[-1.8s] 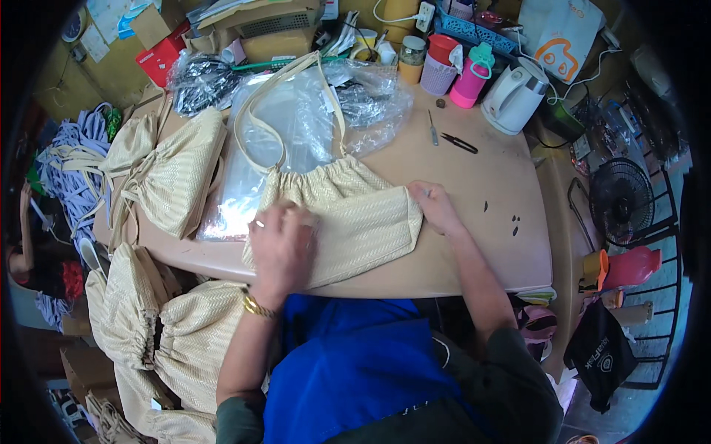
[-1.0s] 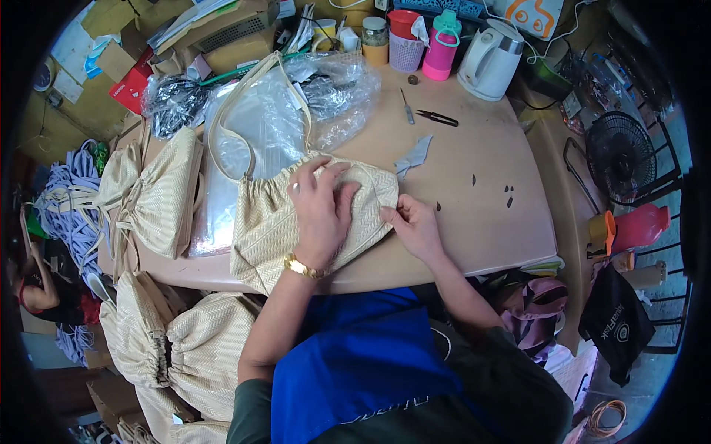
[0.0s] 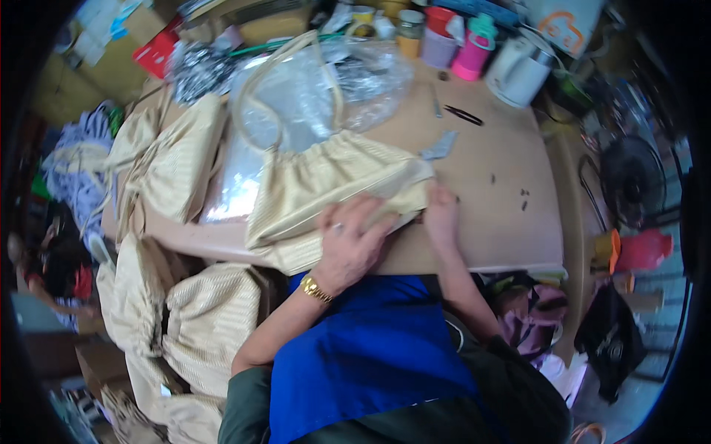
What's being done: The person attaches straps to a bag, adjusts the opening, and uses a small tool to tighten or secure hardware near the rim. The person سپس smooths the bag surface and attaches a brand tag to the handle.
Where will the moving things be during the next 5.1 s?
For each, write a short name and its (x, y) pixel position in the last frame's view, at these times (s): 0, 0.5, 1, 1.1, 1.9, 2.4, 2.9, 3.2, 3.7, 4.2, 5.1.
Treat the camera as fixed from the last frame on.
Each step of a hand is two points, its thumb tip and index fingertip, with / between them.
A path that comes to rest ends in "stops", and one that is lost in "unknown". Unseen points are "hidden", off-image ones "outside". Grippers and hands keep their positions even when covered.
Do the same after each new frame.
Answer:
black thread snips: (464, 115) (464, 115) (464, 115) (464, 115) (464, 115) (464, 115) (464, 115) (464, 115) hidden hidden (305, 197)
left hand: (382, 224)/(383, 210) (277, 230)/(282, 229) (277, 223)/(283, 238) (277, 222)/(281, 238) (291, 236)/(271, 225) (267, 208)/(281, 206) (307, 249)/(299, 249) (286, 251)/(268, 248) (276, 226)/(278, 229) (294, 224)/(283, 218) (295, 220)/(285, 211)
right hand: (424, 188)/(422, 196) (296, 228)/(294, 217) (293, 230)/(299, 225) (293, 228)/(300, 224) (276, 187)/(290, 189) (278, 198)/(293, 202) (279, 188)/(293, 191) (281, 194)/(294, 197) (444, 106)/(447, 97) (470, 98)/(463, 97) (291, 207)/(297, 211)

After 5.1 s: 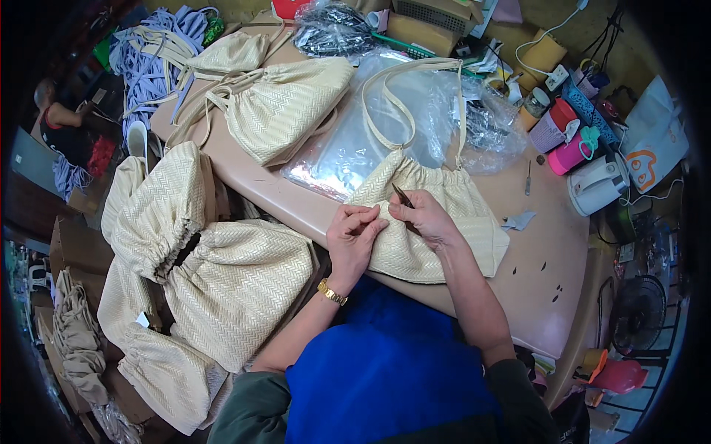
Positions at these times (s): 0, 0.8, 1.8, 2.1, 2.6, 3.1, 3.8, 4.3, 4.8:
black thread snips: (407, 206) (417, 206) (533, 200) (524, 210) stops
small gray cloth: (519, 221) (519, 221) (519, 221) (519, 221) (520, 221) (435, 217) (430, 218) (427, 225) (427, 267)
left hand: (383, 221)/(378, 209) (369, 225)/(368, 208) (408, 240)/(377, 200) (370, 212)/(354, 222) (418, 260)/(422, 230) (417, 261)/(418, 232) (418, 257)/(417, 229) (413, 251)/(415, 226) (410, 252)/(415, 228)
right hand: (387, 208)/(390, 215) (397, 207)/(399, 212) (529, 203)/(533, 197) (464, 228)/(469, 231) (518, 223)/(516, 217) (436, 233)/(432, 228) (432, 225)/(431, 224) (430, 243)/(428, 240) (430, 269)/(428, 269)

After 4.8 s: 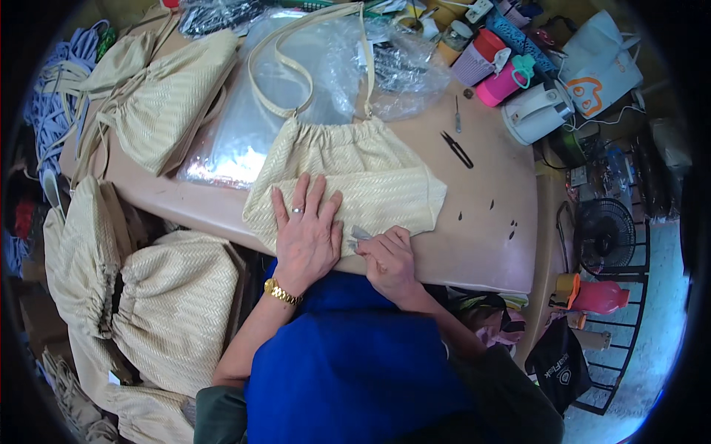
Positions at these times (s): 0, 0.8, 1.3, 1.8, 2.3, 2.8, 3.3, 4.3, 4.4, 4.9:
cream woven drawstring bag with strap: (344, 186) (337, 187) (335, 193) (338, 197) (346, 205) (345, 191) (345, 191) (345, 191) (345, 191) (353, 197)
small gray cloth: (360, 236) (445, 142) stops
black and white brand hang tag: hidden hidden hidden hidden (365, 59) (427, 29) (368, 210) (440, 164) (451, 152) hidden
left hand: (337, 224)/(337, 195) (274, 240)/(262, 209) (269, 243)/(270, 244) (369, 254)/(371, 210) (369, 265)/(371, 221) (358, 218)/(356, 186) (366, 199)/(365, 180) (452, 99)/(434, 98) (398, 92)/(376, 96) (362, 106)/(370, 115)
right hand: (365, 236)/(363, 237) (433, 186)/(428, 176) (456, 201)/(454, 181) (390, 195)/(381, 185) (364, 49)/(374, 47) (445, 3)/(440, 8) (387, 171)/(391, 168) (455, 124)/(448, 117) (452, 122)/(448, 120) (404, 128)/(405, 125)

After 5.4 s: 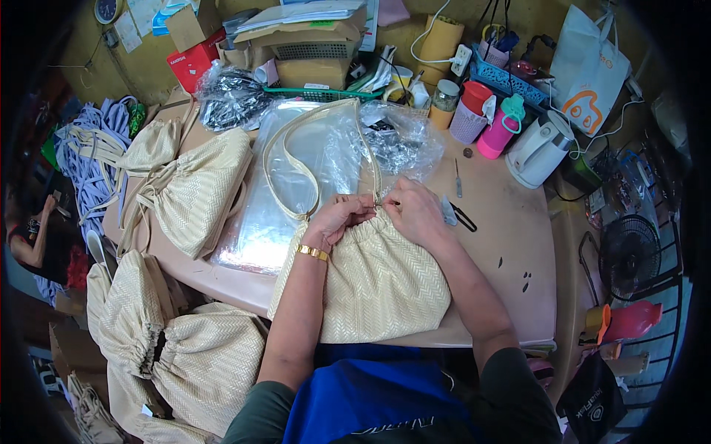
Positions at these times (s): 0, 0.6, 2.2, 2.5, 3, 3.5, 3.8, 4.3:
black and white brand hang tag: hidden (423, 226) (377, 232) (374, 237) (370, 241) stops
left hand: (362, 206)/(372, 199) (366, 197)/(362, 198) (350, 215)/(355, 215) (352, 217)/(355, 215) (353, 220)/(352, 214) (355, 222)/(355, 216) (361, 229)/(357, 220) (358, 242)/(343, 217)
right hand: (390, 205)/(391, 205) (397, 209)/(404, 205) (369, 212)/(366, 210) (372, 211)/(369, 210) (370, 218)/(369, 215) (369, 219)/(369, 217) (370, 224)/(371, 221) (362, 169)/(359, 161)

